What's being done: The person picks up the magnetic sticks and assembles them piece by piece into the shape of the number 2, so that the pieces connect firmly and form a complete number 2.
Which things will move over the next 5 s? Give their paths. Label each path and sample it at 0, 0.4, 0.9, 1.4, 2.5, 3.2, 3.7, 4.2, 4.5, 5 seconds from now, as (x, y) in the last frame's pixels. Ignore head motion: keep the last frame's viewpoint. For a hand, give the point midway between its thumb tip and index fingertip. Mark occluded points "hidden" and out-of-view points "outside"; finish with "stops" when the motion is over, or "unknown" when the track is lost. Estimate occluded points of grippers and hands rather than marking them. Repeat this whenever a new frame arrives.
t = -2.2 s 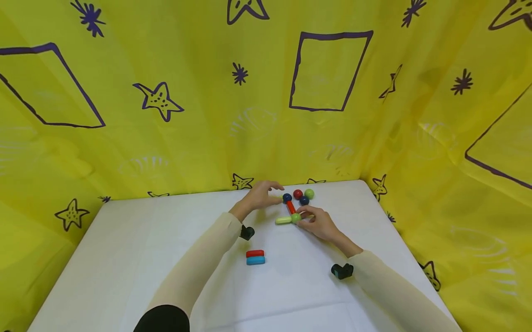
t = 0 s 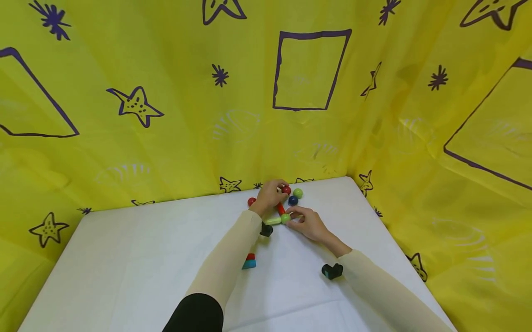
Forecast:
red magnetic ball: (286, 191) (284, 184) (273, 187) (260, 204) (252, 222) (256, 222) stops
left hand: (292, 191) (291, 185) (280, 188) (266, 206) (259, 224) stops

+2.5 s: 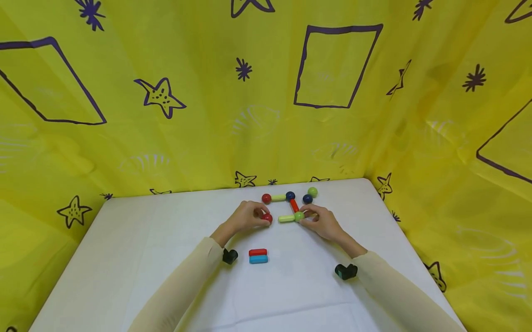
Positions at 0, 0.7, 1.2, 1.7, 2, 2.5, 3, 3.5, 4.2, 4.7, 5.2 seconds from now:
right hand: (304, 218) (303, 218) (304, 218) (304, 218) (304, 217) (306, 214) (300, 219) (282, 230) (261, 249) (257, 252) (258, 254)

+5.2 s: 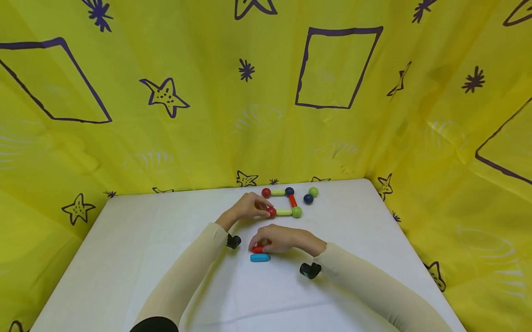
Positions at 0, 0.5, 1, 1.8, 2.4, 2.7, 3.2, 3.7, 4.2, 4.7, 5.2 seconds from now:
red magnetic stick: (258, 249) (263, 246) (277, 235) (291, 232) (280, 227) (277, 225) stops
right hand: (259, 252) (265, 247) (279, 235) (293, 232) (282, 224) (279, 222) (277, 222) (276, 223) (276, 224) (283, 225) (296, 224)

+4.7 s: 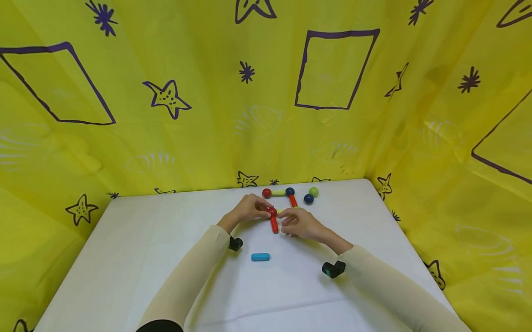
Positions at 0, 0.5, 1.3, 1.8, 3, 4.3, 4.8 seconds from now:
right hand: (284, 225) (296, 223) (314, 211) (317, 194) (317, 193) (318, 194) (325, 198)

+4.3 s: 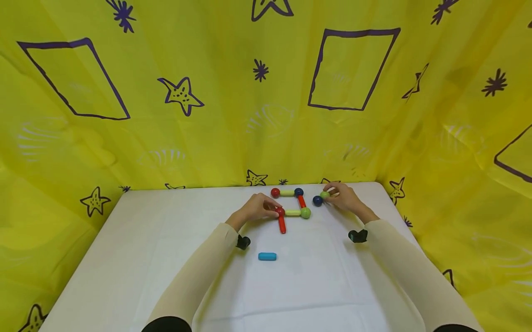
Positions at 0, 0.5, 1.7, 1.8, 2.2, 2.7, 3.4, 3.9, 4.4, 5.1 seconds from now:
light green magnetic ball: (324, 196) (331, 199) (315, 218) (312, 219) (300, 226) (291, 232) (286, 236) stops
right hand: (328, 196) (335, 200) (318, 219) (315, 220) (302, 227) (293, 233) (288, 237) (284, 238) (284, 238) (290, 235)

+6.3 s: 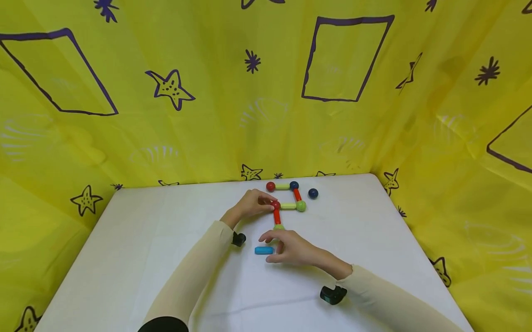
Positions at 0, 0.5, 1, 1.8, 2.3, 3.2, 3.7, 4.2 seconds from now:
light blue magnetic stick: (264, 250) (264, 250) (264, 251) (270, 243) (278, 237) (305, 227) (301, 225) (296, 228)
right hand: (267, 253) (263, 253) (264, 253) (271, 246) (279, 239) (308, 230) (303, 227) (298, 231)

